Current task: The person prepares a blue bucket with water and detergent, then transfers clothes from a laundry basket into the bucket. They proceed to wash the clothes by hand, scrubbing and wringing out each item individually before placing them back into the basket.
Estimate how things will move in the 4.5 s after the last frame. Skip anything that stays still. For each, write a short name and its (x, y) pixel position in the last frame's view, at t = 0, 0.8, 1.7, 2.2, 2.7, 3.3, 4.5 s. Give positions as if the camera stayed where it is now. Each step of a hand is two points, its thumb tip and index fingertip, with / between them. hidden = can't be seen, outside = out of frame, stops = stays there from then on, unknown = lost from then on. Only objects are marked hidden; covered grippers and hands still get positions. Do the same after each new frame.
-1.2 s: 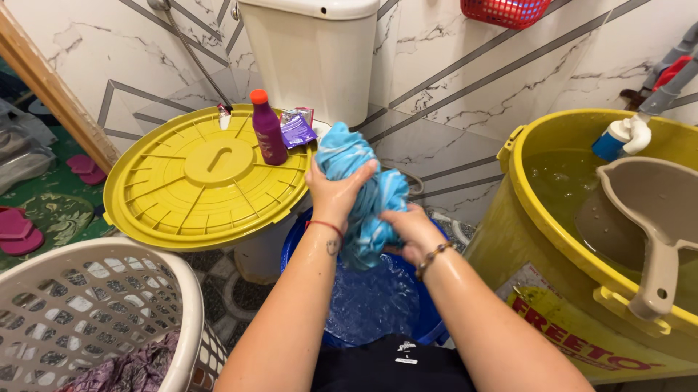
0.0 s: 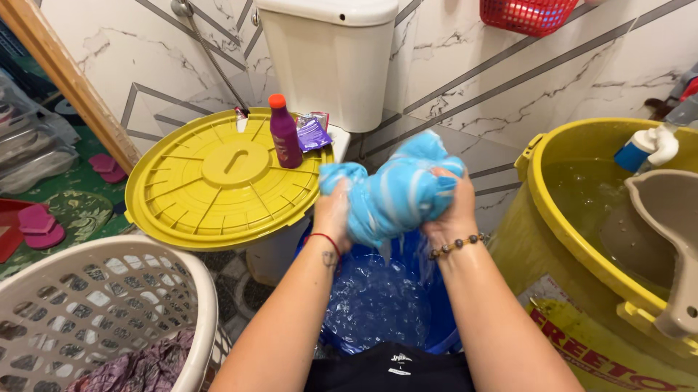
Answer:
light blue striped garment: (393, 194) (394, 194) (407, 187) (392, 169) (336, 222) (400, 226) (377, 180)
left hand: (352, 178)/(361, 179) (336, 167)/(367, 165) (408, 213)/(405, 170) (348, 149)/(353, 138) (382, 139)/(380, 154) (416, 186)/(402, 188) (378, 186)/(368, 181)
right hand: (434, 166)/(428, 155) (440, 179)/(430, 141) (412, 175)/(392, 170) (432, 159)/(395, 151) (340, 248)/(345, 228) (358, 278)/(344, 275) (411, 180)/(357, 186)

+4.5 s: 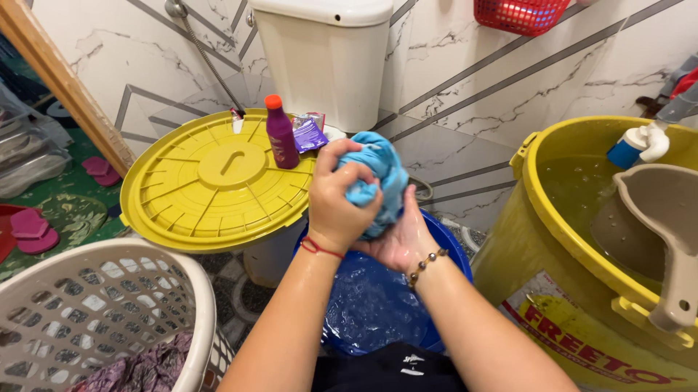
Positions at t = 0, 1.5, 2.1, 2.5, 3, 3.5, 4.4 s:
light blue striped garment: (376, 180) (387, 197) (392, 193) (348, 246) (369, 247) (380, 268) (112, 294)
left hand: (377, 185)/(368, 181) (313, 171)/(354, 156) (323, 170)/(359, 175) (370, 189)/(375, 201) (392, 223)/(376, 217) (388, 237)/(385, 235) (117, 209)/(93, 217)
right hand: (410, 180)/(356, 187) (423, 185)/(405, 161) (415, 186)/(425, 151) (349, 294)/(343, 270) (355, 313)/(339, 310) (340, 325)/(334, 322) (184, 331)/(119, 330)

